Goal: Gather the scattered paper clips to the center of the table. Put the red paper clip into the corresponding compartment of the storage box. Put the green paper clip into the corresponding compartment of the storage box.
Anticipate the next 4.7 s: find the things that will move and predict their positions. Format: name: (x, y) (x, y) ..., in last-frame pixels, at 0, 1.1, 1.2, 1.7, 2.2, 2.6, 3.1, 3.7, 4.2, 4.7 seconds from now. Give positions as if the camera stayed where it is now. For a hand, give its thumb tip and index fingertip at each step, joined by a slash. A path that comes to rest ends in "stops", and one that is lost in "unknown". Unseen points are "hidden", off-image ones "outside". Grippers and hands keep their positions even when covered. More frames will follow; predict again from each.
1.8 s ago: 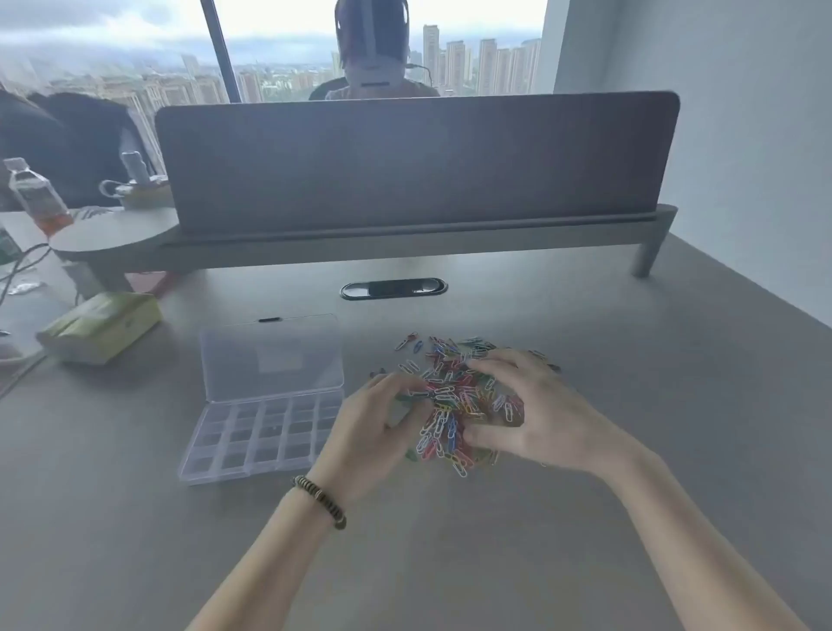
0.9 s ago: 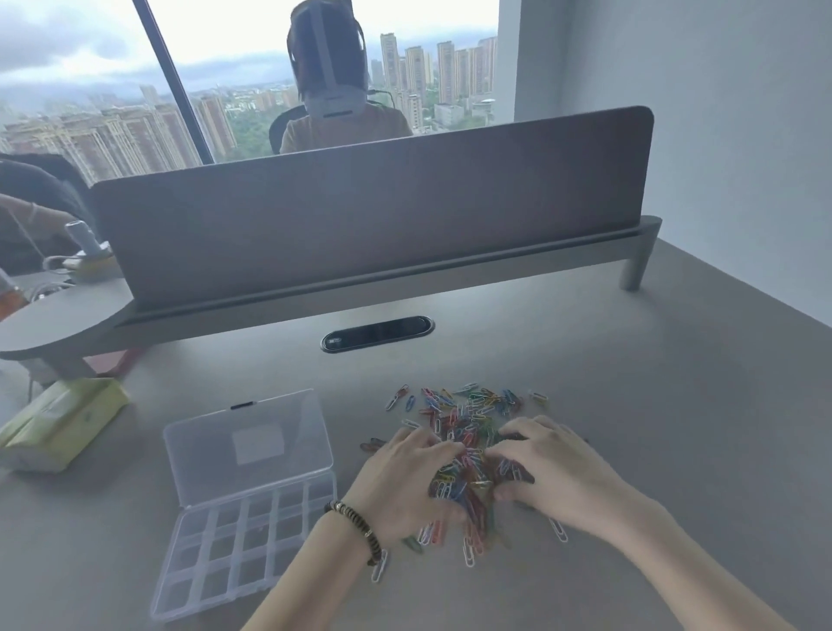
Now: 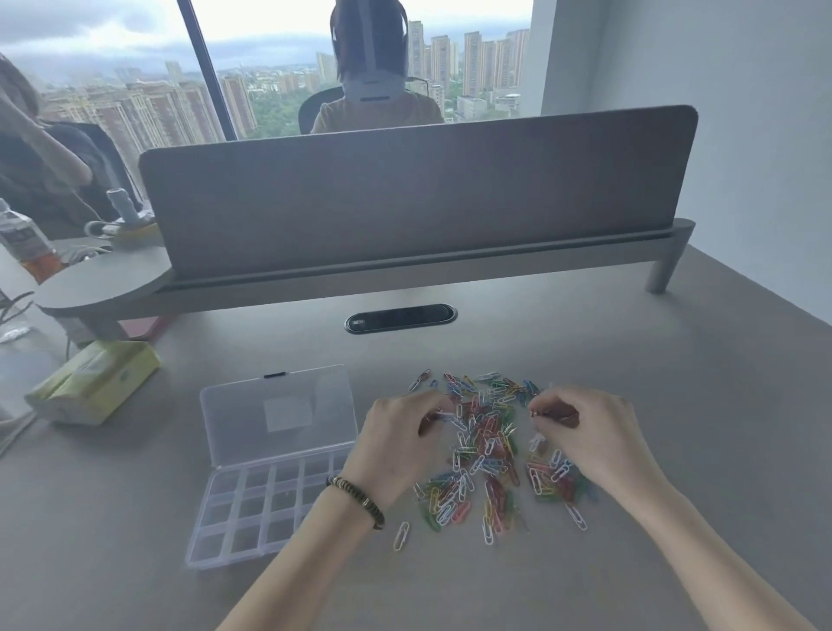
pile of colorful paper clips: (486, 455) (486, 455) (486, 455) (486, 455) (486, 455) (486, 455) (494, 445) (495, 443) (463, 456) (463, 456)
small bunch of mostly red paper clips: (430, 419) (271, 484) (268, 485) (280, 500) (289, 499) stops
small bunch of mostly green paper clips: (546, 412) (318, 472) (318, 471) (318, 478) (313, 496) stops
small bunch of red and white paper clips: hidden hidden hidden hidden hidden hidden hidden (485, 420) (404, 400) (283, 460)
small bunch of red paper clips: hidden hidden hidden hidden hidden hidden hidden (514, 430) (526, 419) (337, 473)
left hand: (435, 418)/(455, 412) (275, 483)/(286, 456) (277, 480)/(285, 452) (269, 473)/(280, 460) (252, 511)/(281, 503) (324, 477)/(343, 470) (492, 483)/(496, 389) (483, 421)/(488, 423) (412, 404)/(417, 405) (289, 467)/(292, 462)
right hand: (535, 425)/(528, 420) (305, 482)/(293, 473) (305, 481)/(291, 467) (311, 489)/(292, 476) (321, 482)/(292, 456) (438, 449)/(416, 442) (526, 472)/(537, 378) (513, 434)/(507, 427) (519, 420)/(510, 421) (333, 478)/(313, 474)

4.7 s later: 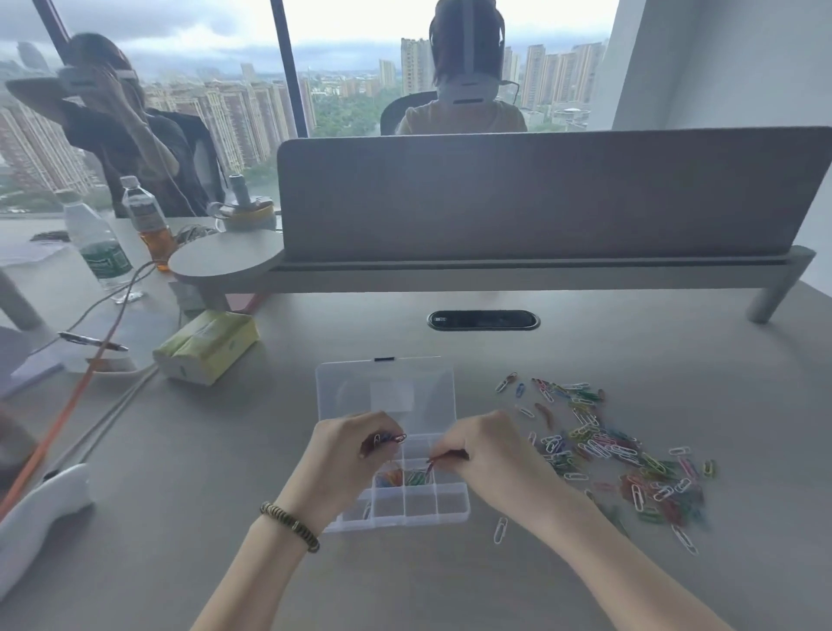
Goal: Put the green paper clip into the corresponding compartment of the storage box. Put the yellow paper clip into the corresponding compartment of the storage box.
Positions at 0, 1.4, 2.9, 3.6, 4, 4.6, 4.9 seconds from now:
pile of colorful paper clips: (611, 453) (611, 453) (611, 459) (591, 458) stops
small bunch of red and white paper clips: (386, 440) (382, 473) (390, 478) (390, 478) hidden hidden hidden
small bunch of mixed paper clips: hidden hidden (573, 453) (574, 434) (475, 410) (371, 456) (376, 462)
small bunch of green and yellow paper clips: hidden hidden (624, 470) (667, 463) (551, 433) (435, 479) (444, 482)
left hand: (394, 447)/(400, 442) (381, 466)/(390, 475) (587, 478)/(583, 439) (574, 433)/(589, 443) (466, 410)/(481, 416) (370, 464)/(387, 464) (389, 468)/(396, 464)
right hand: (437, 462)/(419, 456) (443, 460)/(416, 445) (613, 499)/(625, 466) (658, 477)/(647, 468) (537, 449)/(536, 438) (435, 495)/(424, 483) (439, 498)/(431, 486)

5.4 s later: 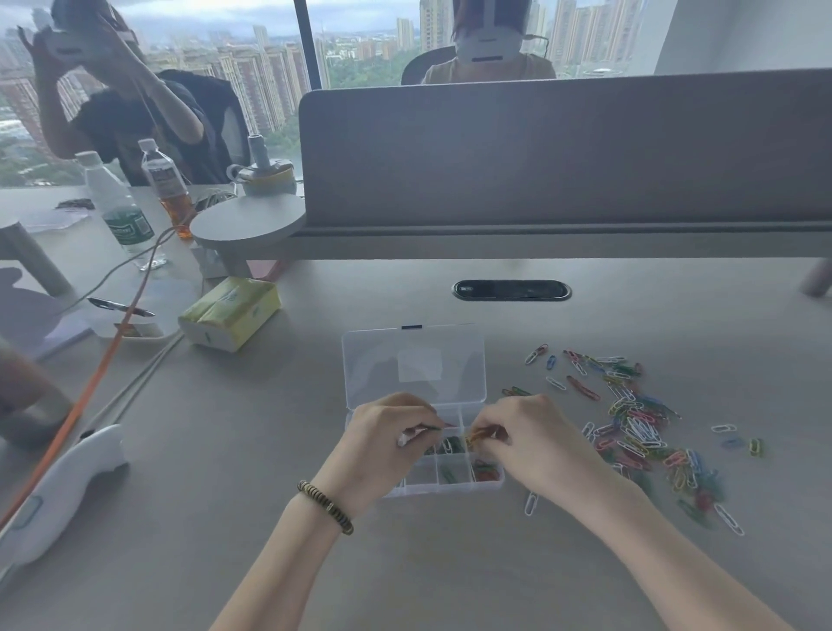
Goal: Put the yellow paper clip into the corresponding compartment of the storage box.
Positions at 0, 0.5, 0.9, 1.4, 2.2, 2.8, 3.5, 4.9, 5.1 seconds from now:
pile of colorful paper clips: (637, 427) (637, 427) (637, 427) (637, 427) (637, 427) (637, 427) (637, 427) (617, 453) (617, 450)
small bunch of mixed paper clips: (419, 433) (427, 446) (427, 450) (407, 449) (413, 442) hidden hidden hidden hidden
left hand: (435, 432)/(446, 429) (445, 446)/(454, 448) (444, 449)/(448, 457) (396, 450)/(417, 452) (398, 451)/(421, 454) (418, 444)/(414, 459) (408, 448)/(401, 462) (537, 393)/(535, 404) (532, 391)/(539, 369)
right hand: (478, 437)/(465, 437) (464, 435)/(451, 425) (480, 429)/(476, 430) (485, 435)/(467, 443) (478, 435)/(468, 434) (483, 421)/(457, 399) (467, 423)/(461, 420) (584, 366)/(576, 350) (555, 363)/(549, 330)

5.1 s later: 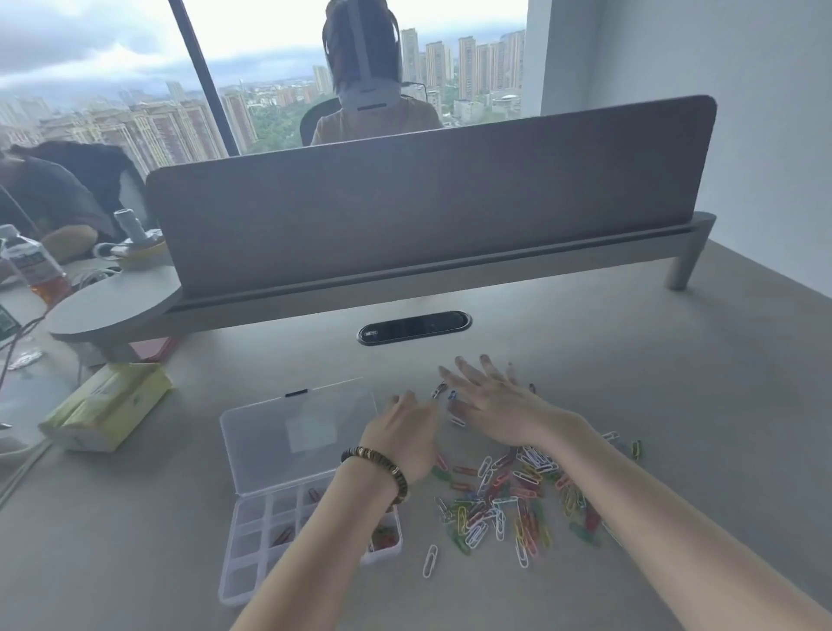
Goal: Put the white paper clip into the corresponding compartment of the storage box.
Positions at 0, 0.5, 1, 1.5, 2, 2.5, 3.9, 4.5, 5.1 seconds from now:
pile of colorful paper clips: (507, 484) (510, 491) (517, 491) (528, 485) (525, 485) (530, 484) (520, 494) stops
small bunch of white and mixed paper clips: hidden hidden hidden hidden hidden (515, 476) (272, 494) (272, 511) (287, 520)
small bunch of multicolored paper clips: hidden hidden hidden hidden hidden (548, 477) (321, 484) (330, 504) (330, 518)
left hand: (427, 436)/(435, 411) (437, 427)/(454, 409) (483, 463)/(511, 469) (438, 556)/(464, 494) (492, 454)/(488, 426) (520, 490)/(516, 479) (288, 497)/(285, 496) (287, 512)/(291, 513) (302, 513)/(308, 509)
right hand: (448, 402)/(442, 367) (494, 435)/(476, 420) (522, 454)/(508, 432) (663, 461)/(664, 478) (551, 484)/(551, 419) (574, 474)/(552, 481) (309, 504)/(296, 499) (315, 521)/(311, 519) (317, 536)/(313, 530)

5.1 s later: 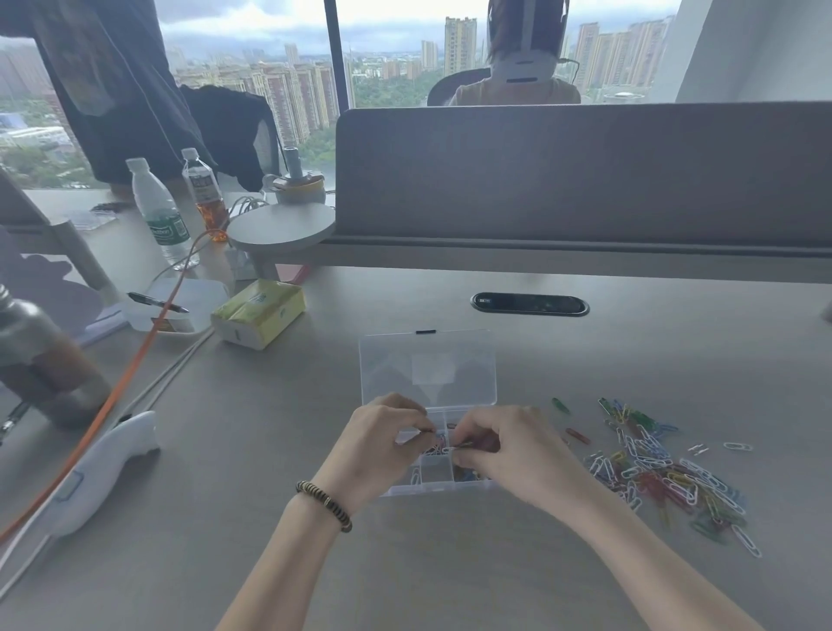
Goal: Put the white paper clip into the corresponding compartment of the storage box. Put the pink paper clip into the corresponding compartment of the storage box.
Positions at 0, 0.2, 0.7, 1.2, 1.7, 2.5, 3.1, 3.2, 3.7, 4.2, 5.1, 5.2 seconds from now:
pile of colorful paper clips: (660, 471) (660, 471) (660, 471) (660, 471) (660, 471) (660, 471) (660, 471) (660, 471) (660, 471) (660, 471) (728, 466) (753, 466)
small bunch of white and mixed paper clips: (422, 437) (421, 435) (422, 434) (420, 448) (430, 453) (424, 447) (418, 442) hidden hidden hidden hidden hidden
small bunch of multicolored paper clips: (468, 444) (468, 447) (467, 441) (470, 451) (470, 447) (468, 443) (465, 440) (461, 434) (444, 438) hidden hidden hidden
left hand: (437, 435)/(440, 434) (433, 432)/(441, 428) (433, 436)/(442, 432) (436, 449)/(446, 453) (445, 449)/(445, 454) (441, 443)/(443, 445) (416, 440)/(426, 438) (419, 436)/(427, 443) (418, 440)/(437, 439) (461, 436)/(482, 440) (583, 441)/(603, 450) (607, 459)/(632, 457)
right hand: (454, 456)/(452, 450) (459, 460)/(456, 461) (455, 454)/(457, 447) (450, 464)/(444, 454) (467, 447)/(444, 419) (460, 446)/(460, 448) (459, 433)/(449, 431) (461, 431)/(453, 419) (444, 454)/(436, 450) (580, 435)/(563, 427) (722, 477)/(677, 447) (692, 476)/(683, 446)

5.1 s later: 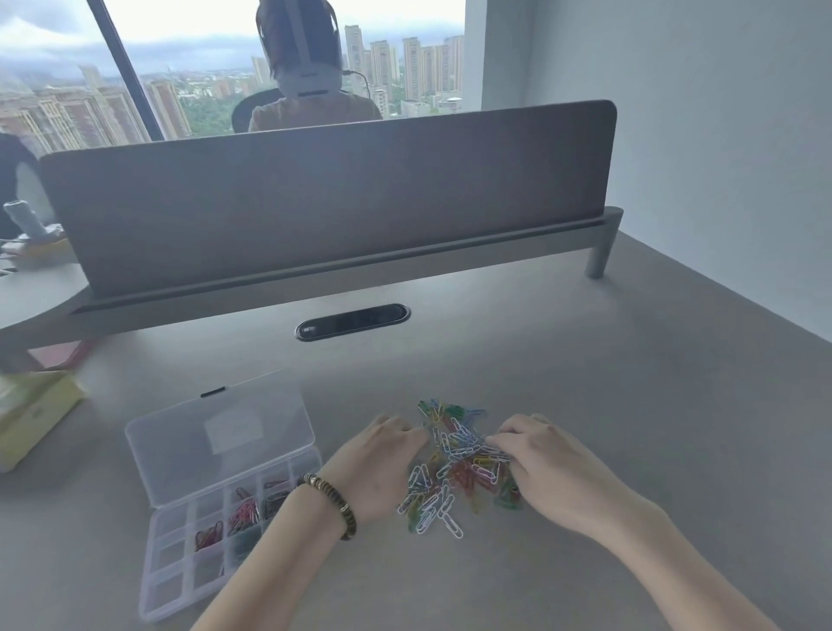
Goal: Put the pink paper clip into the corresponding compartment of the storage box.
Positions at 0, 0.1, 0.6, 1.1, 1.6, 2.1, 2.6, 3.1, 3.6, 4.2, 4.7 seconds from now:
pile of colorful paper clips: (455, 466) (460, 465) (461, 467) (379, 495) stops
small bunch of pink and red paper clips: hidden hidden (455, 465) (443, 451) (291, 440) (237, 473) (259, 465) (263, 463) (261, 466) (267, 473) (272, 475)
small bunch of pink and white paper clips: hidden hidden (482, 467) (492, 456) (381, 452) (299, 449) (301, 452) (297, 449) (293, 454) (304, 456) (303, 452)
left hand: (400, 454)/(418, 457) (418, 466)/(442, 455) (449, 470)/(465, 458) (445, 456)/(458, 454) (304, 441)/(314, 437) (246, 471)/(259, 467) (272, 465)/(281, 458) (276, 468)/(282, 442) (245, 460)/(274, 448) (276, 468)/(286, 461) (275, 470)/(298, 461)
right hand: (510, 448)/(478, 431) (482, 459)/(478, 431) (490, 475)/(479, 473) (500, 458)/(485, 458) (379, 461)/(358, 460) (296, 455)/(282, 456) (303, 459)/(288, 448) (299, 459)/(280, 446) (306, 451)/(283, 456) (302, 456)/(290, 455) (299, 460)/(292, 455)

